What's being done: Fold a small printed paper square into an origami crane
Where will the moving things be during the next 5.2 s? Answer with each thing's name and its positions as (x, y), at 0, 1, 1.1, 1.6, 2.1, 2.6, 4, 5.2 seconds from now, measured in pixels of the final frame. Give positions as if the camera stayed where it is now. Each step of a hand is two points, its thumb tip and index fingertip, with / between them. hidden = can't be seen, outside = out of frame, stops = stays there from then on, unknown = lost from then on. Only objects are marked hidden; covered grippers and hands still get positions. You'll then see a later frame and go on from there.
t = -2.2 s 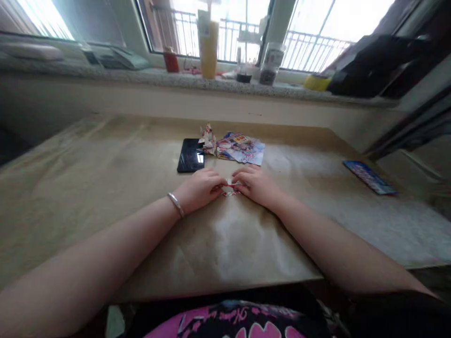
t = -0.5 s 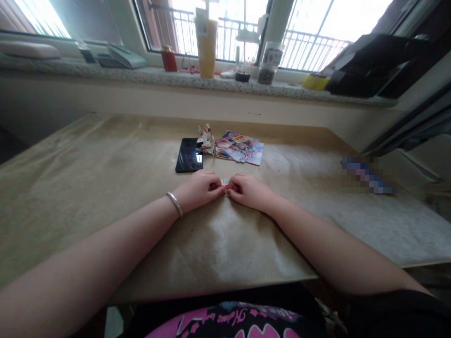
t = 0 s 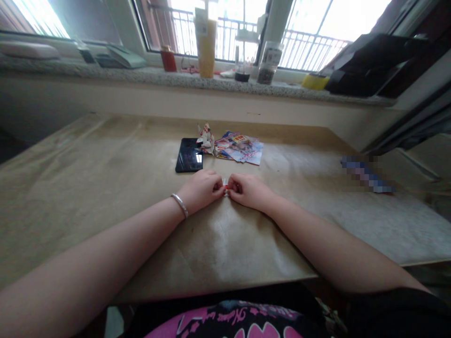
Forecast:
left hand: (224, 189)/(218, 191) (221, 190)/(222, 193) (221, 191)/(222, 192) (221, 191)/(221, 194) (220, 192)/(223, 194) (215, 193)/(220, 196) (221, 196)/(222, 197) (228, 198)/(223, 189)
right hand: (232, 192)/(232, 192) (232, 192)/(231, 194) (232, 192)/(232, 195) (232, 192)/(230, 195) (234, 192)/(228, 193) (236, 193)/(230, 195) (242, 191)/(235, 193) (230, 193)/(231, 193)

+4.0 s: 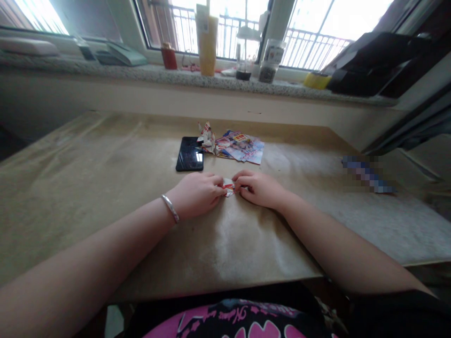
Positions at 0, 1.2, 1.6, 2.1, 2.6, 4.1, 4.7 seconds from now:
left hand: (222, 195)/(222, 196) (229, 197)/(224, 188) (227, 199)/(224, 189) (218, 191)/(228, 187) (223, 192)/(218, 193) (223, 191)/(225, 189) (223, 193)/(227, 192)
right hand: (243, 190)/(236, 192) (231, 193)/(231, 192) (238, 191)/(229, 188) (233, 193)/(231, 190) (232, 194)/(230, 190) (232, 186)/(232, 188) (236, 189)/(234, 189)

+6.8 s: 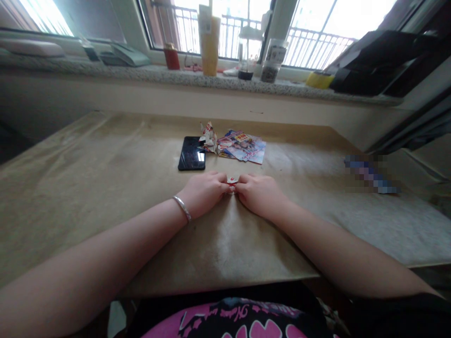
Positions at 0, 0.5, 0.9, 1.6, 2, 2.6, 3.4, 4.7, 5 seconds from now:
left hand: (226, 191)/(229, 194) (226, 192)/(229, 194) (217, 193)/(220, 197) (216, 189)/(217, 194) (222, 189)/(224, 188) (228, 192)/(234, 177) (227, 188)/(225, 190) stops
right hand: (239, 190)/(238, 192) (246, 190)/(245, 194) (246, 190)/(245, 193) (241, 190)/(243, 190) (237, 188)/(236, 177) (236, 189)/(236, 182) (232, 190)/(233, 186) (235, 193)/(233, 192) (234, 192)/(233, 191)

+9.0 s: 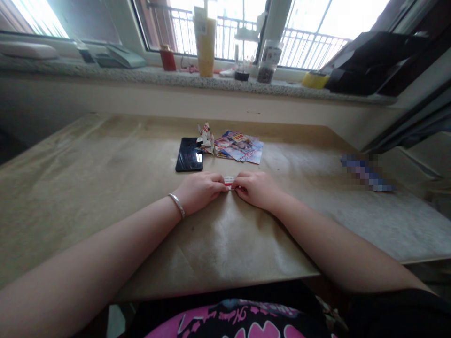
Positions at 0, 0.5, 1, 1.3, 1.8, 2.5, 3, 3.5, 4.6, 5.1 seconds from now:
left hand: (223, 190)/(226, 192) (222, 190)/(227, 191) (223, 190)/(225, 192) (221, 191)/(223, 193) (223, 191)/(227, 192) (222, 192)/(224, 191) (221, 192)/(223, 191) (221, 193)/(228, 191) (214, 191)/(217, 196) (211, 191)/(215, 196)
right hand: (238, 188)/(232, 189) (237, 188)/(232, 189) (240, 189)/(237, 191) (243, 189)/(240, 192) (246, 190)/(244, 192) (235, 188)/(232, 186) (235, 186)/(233, 188) (235, 186)/(233, 187) (238, 189)/(232, 190) (246, 188)/(243, 190)

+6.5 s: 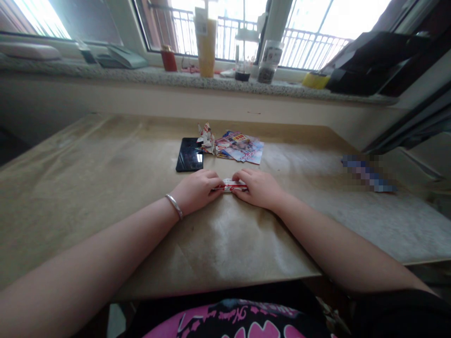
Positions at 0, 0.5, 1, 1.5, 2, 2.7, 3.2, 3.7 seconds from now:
left hand: (223, 190)/(223, 189) (221, 188)/(225, 189) (224, 194)/(232, 194) (228, 201)/(228, 194) (222, 189)/(229, 189) (222, 190)/(226, 192) (221, 192)/(226, 192) (221, 192)/(230, 189)
right hand: (234, 190)/(235, 182) (237, 184)/(232, 184) (241, 185)/(229, 182) (236, 191)/(236, 190) (232, 193)/(231, 191) (232, 192)/(234, 191) (234, 190)/(233, 191) (234, 185)/(236, 188)

